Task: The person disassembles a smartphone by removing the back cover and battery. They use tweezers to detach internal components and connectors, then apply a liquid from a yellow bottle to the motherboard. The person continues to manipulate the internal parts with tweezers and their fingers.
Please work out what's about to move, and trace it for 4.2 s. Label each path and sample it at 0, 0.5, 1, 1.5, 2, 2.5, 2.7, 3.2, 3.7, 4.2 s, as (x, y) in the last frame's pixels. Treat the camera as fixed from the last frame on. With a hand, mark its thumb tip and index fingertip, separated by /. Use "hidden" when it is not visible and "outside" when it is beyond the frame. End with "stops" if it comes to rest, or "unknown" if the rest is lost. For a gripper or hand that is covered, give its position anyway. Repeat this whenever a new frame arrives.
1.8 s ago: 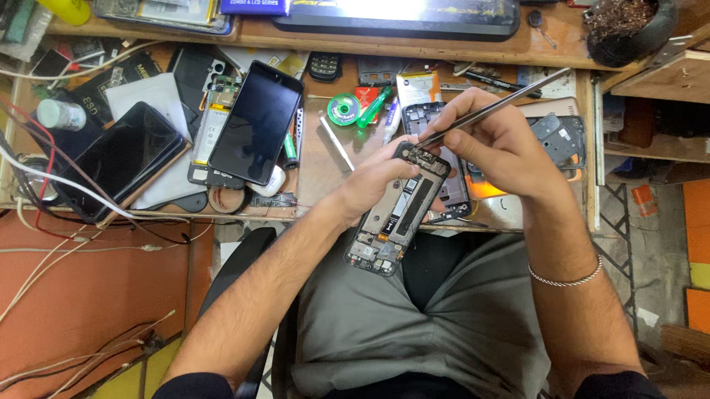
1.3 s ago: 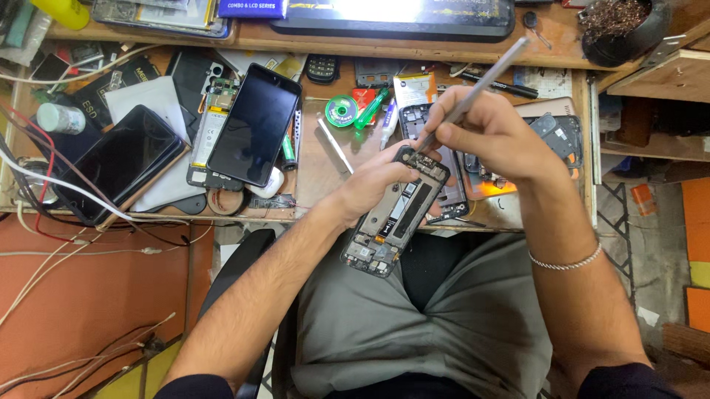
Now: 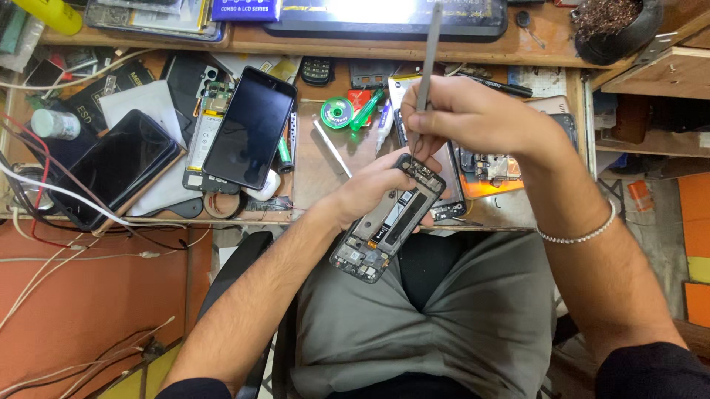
opened smartphone chassis: (388, 218) (387, 219) (386, 207) (388, 210) (387, 210) (386, 209) (385, 210) (382, 221) (389, 62) (386, 80)
long metal tweezers: (426, 80) (417, 89) (468, 139) (414, 192) (413, 194) (409, 194) (409, 193) (431, 129) (487, 100) (525, 127)
small circuit board: (422, 173) (425, 177) (409, 148) (402, 148) (401, 150) (400, 148) (398, 148) (425, 177) (416, 131) (400, 150)
left hand: (409, 182)/(438, 164) (415, 170)/(438, 172) (383, 127)/(423, 138) (389, 130)/(428, 146) (389, 132)/(425, 150) (391, 131)/(423, 147) (390, 132)/(423, 148) (385, 120)/(442, 135) (388, 116)/(410, 104) (400, 129)/(397, 109)
right hand: (411, 118)/(412, 126) (409, 119)/(409, 127) (452, 139)/(445, 131) (425, 167)/(426, 151) (423, 171)/(418, 145) (423, 186)/(423, 152) (423, 185)/(424, 156) (412, 146)/(399, 148) (446, 117)/(441, 115) (494, 125)/(471, 137)

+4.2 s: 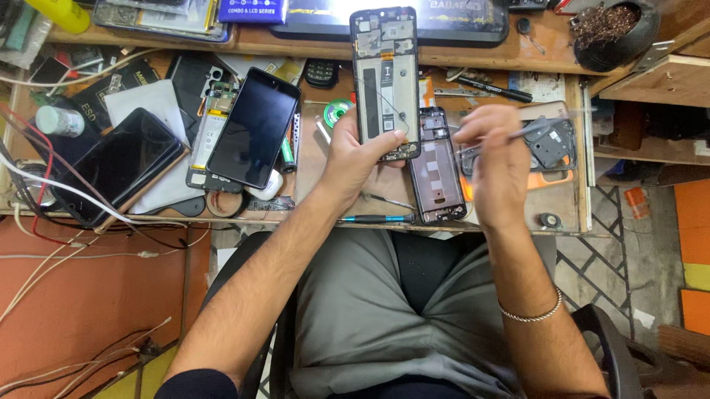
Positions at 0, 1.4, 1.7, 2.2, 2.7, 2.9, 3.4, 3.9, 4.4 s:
opened smartphone chassis: (386, 84) (385, 75) (388, 76) (386, 78) (366, 73) (368, 72) (386, 83) (397, 89) (390, 90)
long metal tweezers: (521, 131) (474, 127) (472, 128) (473, 126) (520, 121) (592, 129) (594, 143) (636, 143) (539, 148)
small circuit board: (399, 153) (402, 149) (402, 151) (405, 149) (440, 129) (495, 129) (505, 157) (513, 155) hidden
left hand: (400, 133)/(397, 113) (400, 128)/(394, 102) (399, 126)/(395, 103) (398, 122)/(396, 99) (386, 116)/(378, 95) (388, 119)/(377, 92) (396, 116)/(399, 91) (375, 101)/(407, 95) (384, 104)/(405, 91)
right hand: (491, 129)/(469, 141) (445, 127)/(440, 129) (444, 127)/(436, 129) (447, 129)/(438, 129) (509, 116)/(494, 119) (562, 115)/(547, 120) (552, 138)/(550, 145) (590, 132)/(570, 143) (518, 146)/(487, 140)

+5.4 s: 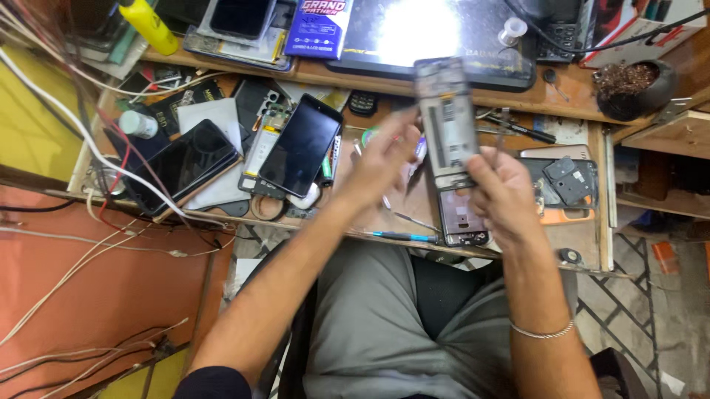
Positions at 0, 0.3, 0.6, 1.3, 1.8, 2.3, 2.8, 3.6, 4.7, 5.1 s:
opened smartphone chassis: (447, 122) (478, 116) (460, 130) (467, 123) (433, 122) (410, 110) (384, 113) (390, 113) (443, 154) (449, 169)
long metal tweezers: (499, 144) (531, 143) (512, 152) (516, 154) (493, 163) (526, 156) (539, 206) (530, 196) (543, 179) (547, 174)
yellow squeeze bottle: (149, 25) (149, 25) (137, 1) (410, 157) (452, 153) (492, 149) (502, 199) (498, 195) (542, 176) (515, 182)
left hand: (410, 129)/(411, 109) (166, 22)/(134, 6) (170, 8)/outside (416, 147)/(422, 138) (432, 132)/(448, 128) (416, 127)/(434, 117) (412, 133)/(426, 127) (418, 139)/(431, 132) (440, 154)/(450, 146) (440, 159)/(456, 155)
right hand: (473, 157)/(460, 159) (508, 159)/(489, 163) (498, 164)/(477, 168) (507, 160)/(478, 167) (471, 168)/(465, 162) (477, 167)/(492, 141) (489, 209)/(507, 183) (485, 200)/(502, 177) (562, 176)/(540, 159) (499, 185)/(514, 164)

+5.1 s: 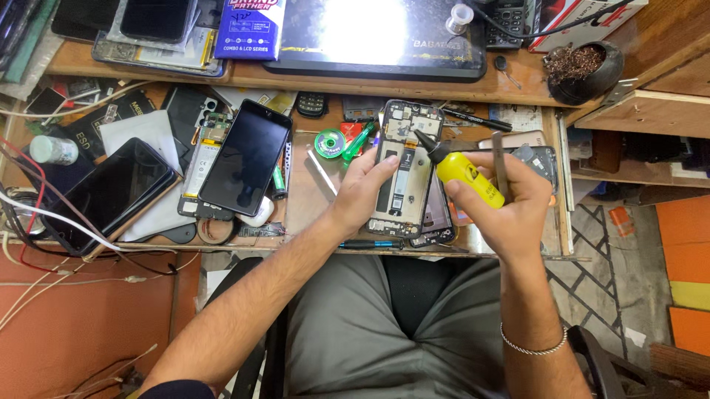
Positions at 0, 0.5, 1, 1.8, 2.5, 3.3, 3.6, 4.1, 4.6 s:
opened smartphone chassis: (404, 168) (407, 170) (407, 170) (408, 176) (408, 170) (393, 262) (395, 270) (394, 206) (413, 184)
long metal tweezers: (500, 168) (476, 162) (476, 160) (473, 163) (490, 163) hidden hidden hidden (529, 213)
yellow squeeze bottle: (468, 181) (455, 175) (456, 173) (455, 177) (463, 172) (447, 267) (436, 268) (473, 228) (499, 216)
left hand: (393, 159)/(410, 153) (395, 162)/(409, 154) (395, 161)/(409, 155) (396, 163)/(412, 159) (399, 158)/(415, 148) (375, 238)/(412, 245) (373, 246)/(403, 249) (380, 182)/(411, 172) (424, 190)/(406, 121)
right hand: (453, 184)/(467, 160) (436, 178)/(457, 152) (436, 175)/(458, 151) (436, 180)/(461, 156) (456, 172)/(467, 149) (447, 270)/(452, 248) (432, 271)/(447, 245) (454, 229)/(481, 201) (478, 220)/(505, 188)

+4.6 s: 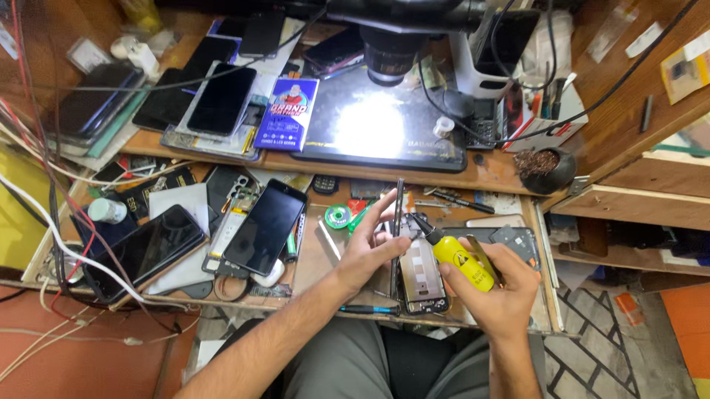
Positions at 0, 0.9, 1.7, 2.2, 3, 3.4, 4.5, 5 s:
long metal tweezers: (484, 259) hidden hidden hidden hidden hidden (438, 131) (499, 202)
yellow squeeze bottle: (461, 263) (458, 264) (462, 251) (463, 251) (462, 257) (462, 259) (413, 132) (410, 137)
left hand: (404, 242)/(392, 192) (405, 247)/(396, 194) (396, 242)/(403, 205) (396, 243)/(405, 207) (397, 243)/(407, 208) (396, 243)/(406, 208) (384, 213)/(404, 207) (369, 200)/(415, 209)
right hand: (446, 265)/(465, 240) (445, 274)/(460, 245) (448, 258)/(463, 235) (448, 258)/(463, 235) (446, 264)/(462, 241) (445, 267)/(460, 241) (408, 141)/(421, 123) (498, 188)/(481, 199)

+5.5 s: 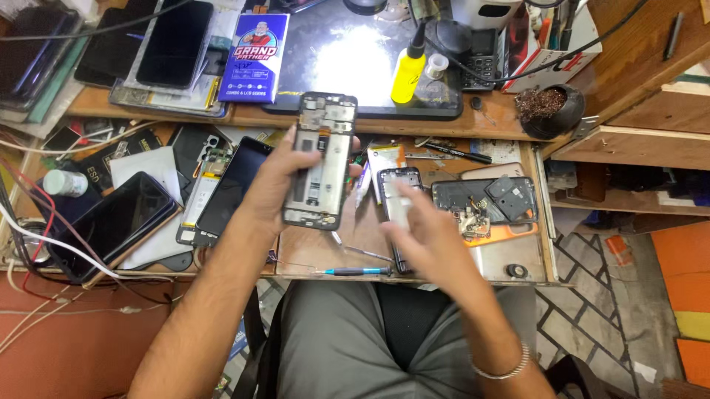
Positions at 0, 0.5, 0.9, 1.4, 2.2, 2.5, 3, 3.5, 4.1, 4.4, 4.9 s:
opened smartphone chassis: (319, 162) (303, 153) (314, 166) (325, 192) (366, 228) stops
left hand: (319, 155)/(333, 124) (237, 111)/(326, 114) (277, 130)/(336, 125) (299, 151)/(340, 118) (353, 193)/(388, 163) (353, 192)/(388, 163) (354, 192)/(393, 164) (356, 191)/(394, 165) stops
right hand: (385, 227)/(395, 182) (365, 209)/(360, 203) (336, 241)/(325, 232) (417, 202)/(424, 192) (401, 204)/(395, 186) (400, 204)/(393, 185) (403, 203)/(394, 187) (405, 202)/(394, 187) (405, 202)/(397, 188) (405, 204)/(397, 190) (408, 209)/(396, 191)

